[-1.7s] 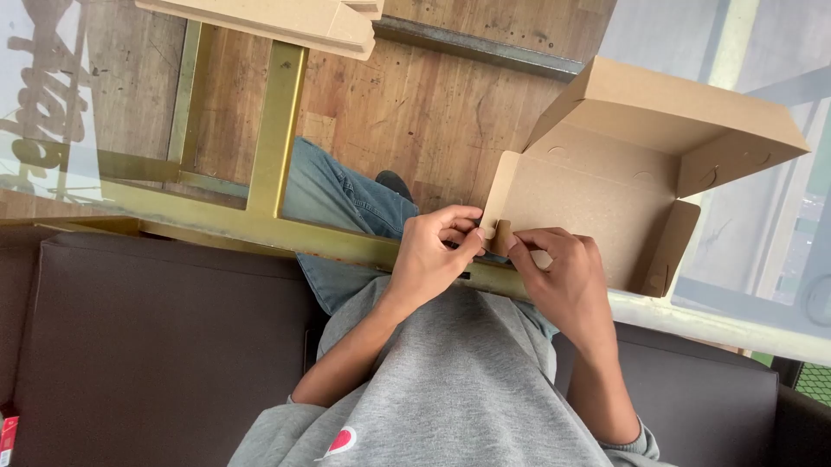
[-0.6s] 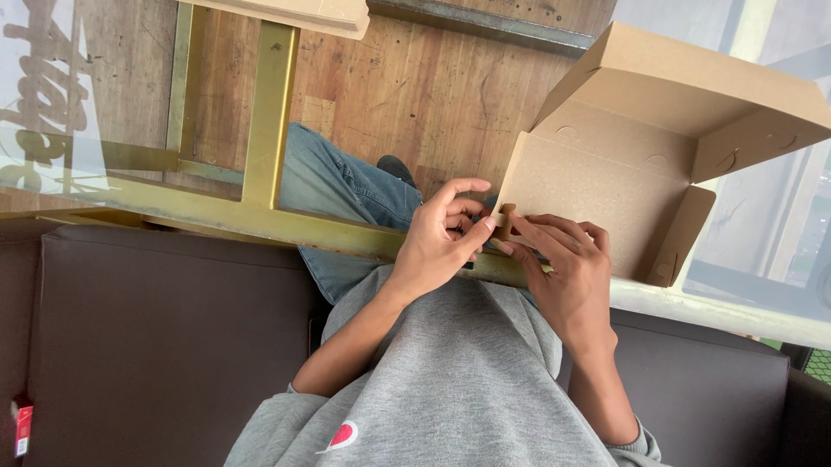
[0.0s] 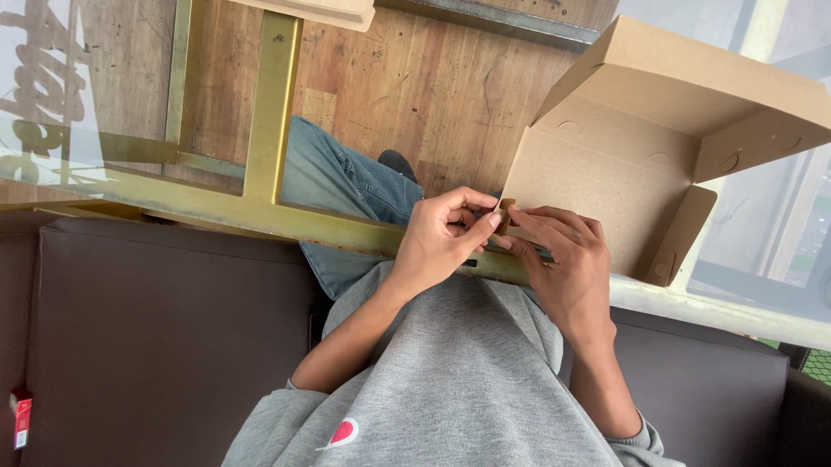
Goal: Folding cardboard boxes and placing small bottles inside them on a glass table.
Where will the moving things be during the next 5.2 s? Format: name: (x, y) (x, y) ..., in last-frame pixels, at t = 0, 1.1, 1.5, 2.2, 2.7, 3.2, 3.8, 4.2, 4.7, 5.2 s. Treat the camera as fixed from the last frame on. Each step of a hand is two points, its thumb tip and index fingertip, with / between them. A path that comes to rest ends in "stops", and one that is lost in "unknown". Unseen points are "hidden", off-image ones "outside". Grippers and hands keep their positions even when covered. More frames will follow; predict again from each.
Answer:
brown cardboard box with logo: (652, 149) (651, 153) (649, 153) (644, 153) (645, 153) (644, 155) (629, 166) (629, 148) (598, 120) (567, 118)
left hand: (494, 220)/(497, 207) (494, 226)/(498, 217) (501, 228)/(507, 221) (492, 237)/(504, 220) (488, 233)/(502, 216) (491, 234)/(506, 216) (508, 193)/(482, 122) (531, 207)/(500, 116) (492, 237)/(454, 183) (452, 221)/(448, 204)
right hand: (499, 239)/(513, 212) (498, 254)/(522, 210) (497, 260)/(526, 212) (495, 259)/(522, 207) (500, 252)/(529, 195) (503, 246)/(514, 193) (560, 298)/(570, 255) (622, 287)/(622, 283) (662, 219)/(689, 209) (638, 222)/(743, 174)

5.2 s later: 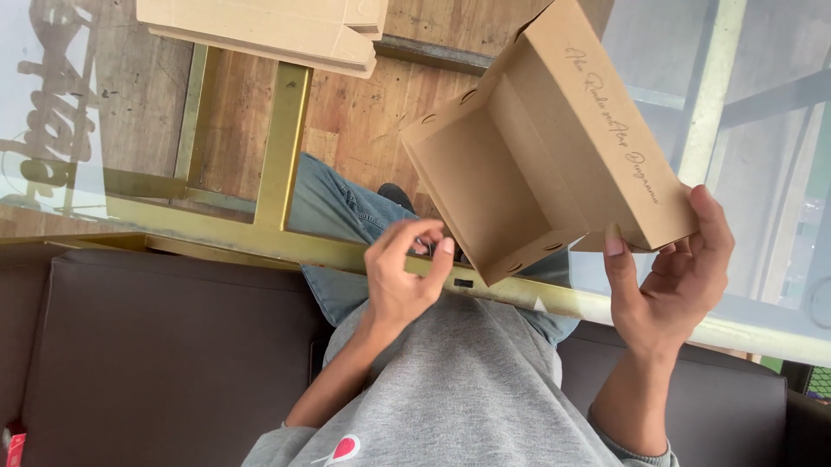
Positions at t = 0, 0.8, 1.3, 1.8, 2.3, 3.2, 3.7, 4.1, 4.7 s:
brown cardboard box with logo: (545, 149) (567, 166) (545, 161) (532, 165) (524, 147) (525, 100) (517, 100) (512, 99) (511, 180)
left hand: (446, 243)/(443, 228) (463, 137)/(453, 47) (438, 149)/(470, 108) (462, 237)/(444, 125) (527, 236)/(433, 135) (500, 210)/(492, 187) (508, 196)/(510, 185) (500, 205)/(495, 197) (442, 147)/(436, 116)
right hand: (614, 239)/(700, 194) (663, 180)/(772, 108) (634, 211)/(646, 182) (564, 264)/(593, 201) (545, 247)/(589, 184) (547, 196)/(521, 196) (570, 186)/(540, 195) (545, 210)/(549, 193) (551, 270)/(599, 252)

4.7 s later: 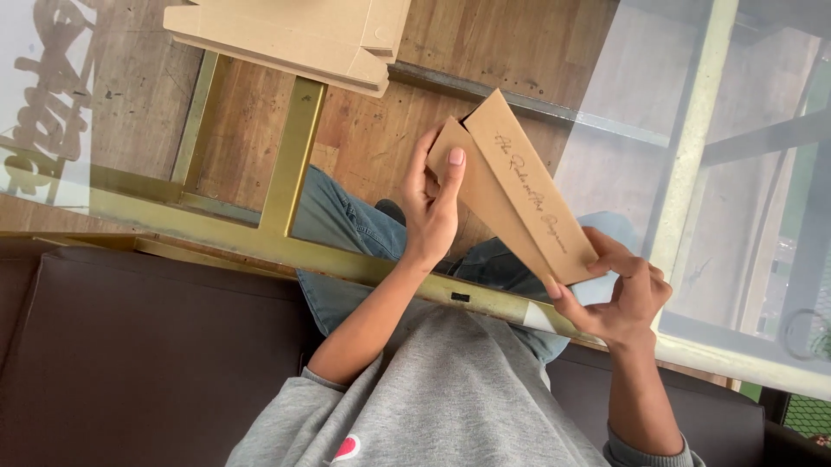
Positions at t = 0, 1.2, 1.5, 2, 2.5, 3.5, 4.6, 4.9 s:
brown cardboard box with logo: (517, 195) (514, 313) (517, 316) (522, 320) (519, 321) (516, 316) (526, 257) (525, 249)
left hand: (455, 159)/(450, 130) (510, 223)/(512, 198) (513, 227)/(525, 218) (515, 229)/(530, 221) (511, 235)/(536, 227) (477, 246)/(527, 172) (450, 258)/(454, 187) (452, 253)/(453, 182)
right hand: (551, 283)/(596, 267) (553, 234)/(542, 217) (560, 234)/(551, 218) (567, 235)/(559, 221) (584, 228)/(578, 214) (536, 254)/(545, 189) (576, 316)/(613, 264) (567, 303)/(606, 242)

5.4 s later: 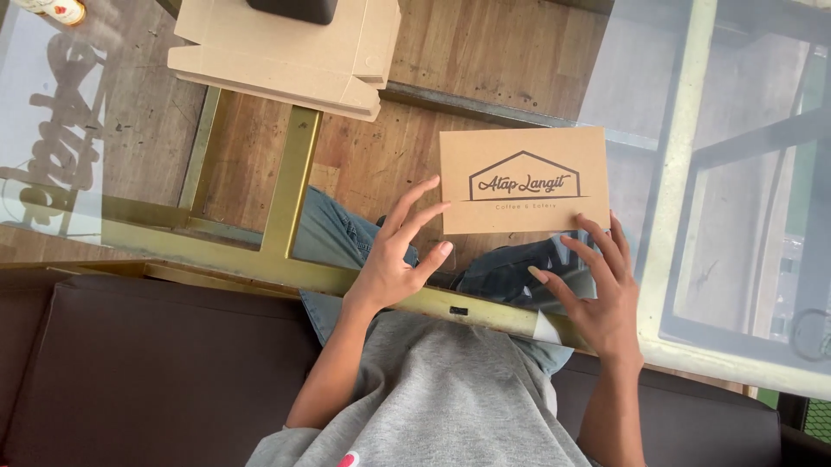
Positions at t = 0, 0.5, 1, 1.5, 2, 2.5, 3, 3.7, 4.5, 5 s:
brown cardboard box with logo: (523, 182) (513, 183) (414, 208) (311, 179) (293, 181) (278, 185) (270, 190) (350, 201) (655, 168) (656, 157)
small black-capped bottle with red-marked label: (58, 9) (58, 9) (58, 9) (58, 9) (58, 9) outside outside (371, 79) (641, 132) (667, 139)
left hand: (448, 241)/(453, 206) (454, 244)/(456, 199) (387, 293)/(358, 185) (282, 256)/(256, 166) (271, 253)/(242, 160) (269, 255)/(241, 159) (269, 250)/(238, 160) (309, 266)/(283, 181) (567, 219)/(611, 121) (568, 213)/(603, 115)
right hand: (539, 270)/(564, 237) (512, 240)/(543, 206) (453, 242)/(455, 216) (255, 111)/(265, 98) outside outside (57, 18)/outside (362, 92)/(362, 13) (646, 128)/(689, 98) (681, 127)/(715, 102)

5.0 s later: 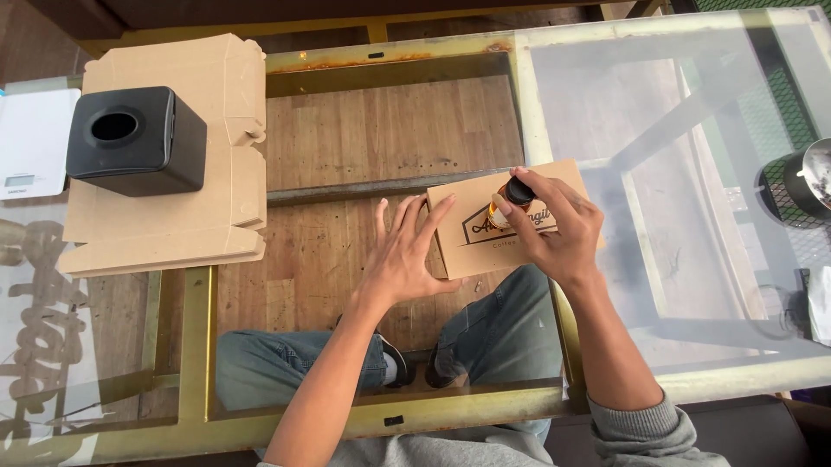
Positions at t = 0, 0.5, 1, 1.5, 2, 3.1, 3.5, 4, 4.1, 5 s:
brown cardboard box with logo: (513, 218) (513, 218) (515, 200) (554, 138) (596, 102) (604, 60) (604, 56) (603, 55) (602, 56) (607, 86)
small black-capped bottle with red-marked label: (509, 204) (511, 203) (639, 16) stops
left hand: (461, 288)/(452, 197) (461, 285)/(453, 199) (466, 264)/(456, 181) (510, 195)/(502, 113) (550, 152)/(534, 56) (558, 117)/(536, 18) (559, 113)/(534, 15) (559, 115)/(532, 11) (557, 112)/(537, 16) (548, 131)/(555, 29)
right hand: (503, 198)/(516, 173) (505, 215)/(533, 175) (405, 341)/(440, 338) (390, 337)/(418, 332) (404, 338)/(428, 331) (392, 304)/(400, 299) (393, 307)/(394, 297) (393, 310)/(389, 292) (392, 310)/(386, 289) (393, 309)/(409, 301)

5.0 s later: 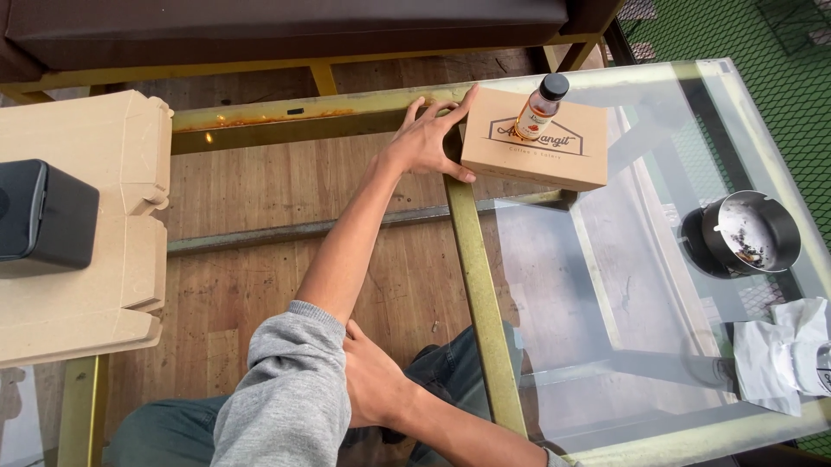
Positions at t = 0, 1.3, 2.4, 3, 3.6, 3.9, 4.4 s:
left hand: (477, 186)/(476, 87) (484, 177)/(485, 103) (473, 174)/(467, 94) (294, 294)/(291, 299) (289, 282)/(279, 305) (278, 285)/(279, 306) (279, 281)/(279, 303)
right hand: (307, 396)/(327, 383) (314, 389)/(331, 388) (316, 401)/(336, 388) (284, 392)/(307, 393) (301, 357)/(315, 362) (295, 308)/(312, 317) (298, 253)/(300, 247)

